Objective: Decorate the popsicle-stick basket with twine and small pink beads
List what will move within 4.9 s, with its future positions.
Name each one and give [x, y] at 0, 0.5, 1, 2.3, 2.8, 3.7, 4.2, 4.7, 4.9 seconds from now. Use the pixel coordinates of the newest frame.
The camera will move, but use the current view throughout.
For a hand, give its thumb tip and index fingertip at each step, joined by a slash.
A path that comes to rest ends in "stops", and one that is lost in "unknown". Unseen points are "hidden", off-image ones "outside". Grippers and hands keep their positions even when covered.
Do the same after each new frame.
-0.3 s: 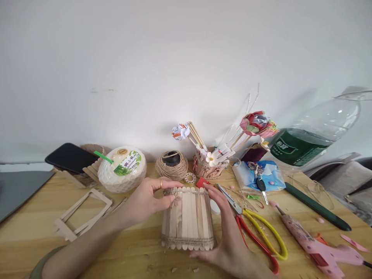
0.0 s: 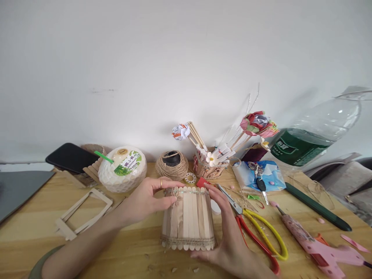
popsicle-stick basket with twine trim: [188, 218] [188, 220] [187, 220] [184, 218] [184, 223] [183, 222] [184, 221] [183, 222] [180, 223]
left hand: [176, 196]/[185, 185] [176, 201]/[186, 188] [180, 204]/[183, 189] [180, 213]/[181, 192] [190, 221]/[182, 204] [189, 223]/[180, 206] [187, 226]/[182, 206] [179, 224]/[179, 209] [174, 220]/[177, 207]
right hand: [190, 255]/[207, 191] [189, 259]/[206, 192] [190, 255]/[205, 193] [187, 242]/[202, 196] [186, 246]/[198, 210] [185, 250]/[196, 206] [186, 246]/[197, 203] [185, 249]/[196, 205] [182, 251]/[194, 206]

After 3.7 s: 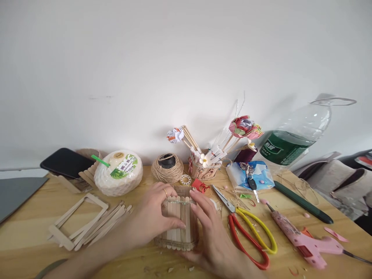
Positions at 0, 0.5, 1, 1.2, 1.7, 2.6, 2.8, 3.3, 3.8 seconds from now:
popsicle-stick basket with twine trim: [177, 220] [178, 219] [177, 220] [174, 222] [173, 218] [174, 212] [174, 214] [173, 216] [169, 224]
left hand: [183, 221]/[174, 205] [182, 224]/[177, 205] [174, 223]/[174, 208] [169, 219]/[172, 206] [170, 212]/[177, 188] [170, 224]/[167, 188] [169, 229]/[165, 189] [170, 223]/[163, 190] [166, 249]/[169, 201]
right hand: [180, 247]/[189, 204] [180, 244]/[190, 201] [179, 246]/[189, 203] [176, 248]/[187, 204] [178, 248]/[192, 203] [190, 218]/[190, 188] [188, 220]/[190, 188] [185, 222]/[190, 189] [177, 251]/[194, 195]

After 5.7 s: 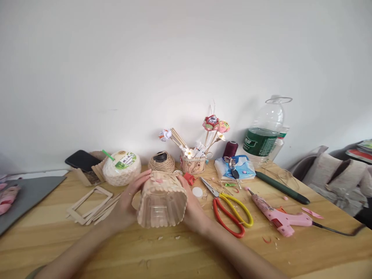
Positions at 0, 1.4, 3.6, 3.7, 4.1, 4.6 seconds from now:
popsicle-stick basket with twine trim: [162, 201] [157, 220] [149, 209] [150, 205] [164, 183] [164, 186]
left hand: [151, 205]/[149, 178] [133, 208]/[137, 202] unknown
right hand: [167, 211]/[175, 174] [183, 198]/[176, 184] [173, 206]/[168, 203] [172, 204]/[171, 190] [174, 191]/[175, 186] [175, 187]/[180, 201]

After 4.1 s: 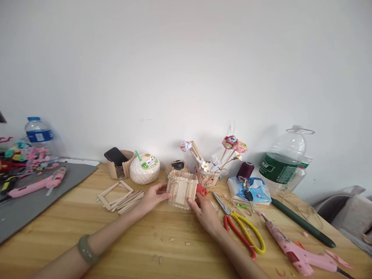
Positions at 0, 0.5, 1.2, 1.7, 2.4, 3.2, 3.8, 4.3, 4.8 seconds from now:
left hand: [172, 193]/[173, 186] [173, 193]/[171, 189] [174, 192]/[173, 188] [171, 191]/[169, 183] [160, 181]/[159, 176] [164, 211]/[165, 216] [173, 230]/[174, 228] [179, 229]/[181, 232] [176, 227]/[180, 234]
right hand: [189, 199]/[189, 195] [191, 196]/[193, 210] unknown

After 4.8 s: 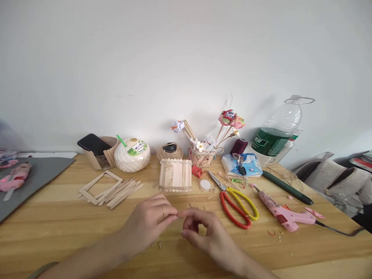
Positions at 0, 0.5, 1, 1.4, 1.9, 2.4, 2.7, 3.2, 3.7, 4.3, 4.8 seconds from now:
left hand: [175, 213]/[179, 219] [173, 199]/[178, 202] [177, 187]/[179, 189] [175, 186]/[176, 194] [175, 182]/[177, 189] [185, 195]/[186, 199] [186, 203]/[196, 193] [180, 189]/[179, 202] [189, 204]/[189, 205] [184, 196]/[186, 197] [171, 157]/[174, 156]
right hand: [182, 231]/[174, 220] [183, 215]/[175, 201] [188, 195]/[179, 189] [185, 202]/[176, 188] [185, 201]/[182, 182] [189, 202]/[187, 206] [192, 200]/[187, 203] [193, 194]/[192, 184] [187, 201]/[189, 192] [186, 198]/[186, 201] [187, 169]/[182, 173]

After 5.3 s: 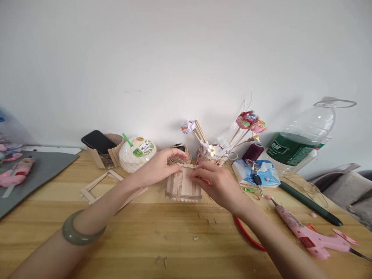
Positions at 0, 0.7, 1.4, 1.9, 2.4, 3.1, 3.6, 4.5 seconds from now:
left hand: [179, 165]/[189, 158] [179, 175]/[188, 163] [181, 175]/[190, 165] [182, 175]/[188, 165] [181, 177]/[187, 165] [179, 177]/[187, 166] [180, 177]/[187, 166] [183, 177]/[183, 182]
right hand: [194, 176]/[191, 179] [193, 178]/[192, 183] [187, 181]/[186, 184] [187, 183]/[185, 184] [211, 176]/[206, 174] [202, 234]/[199, 243] [199, 234]/[197, 241] [321, 211]/[305, 203]

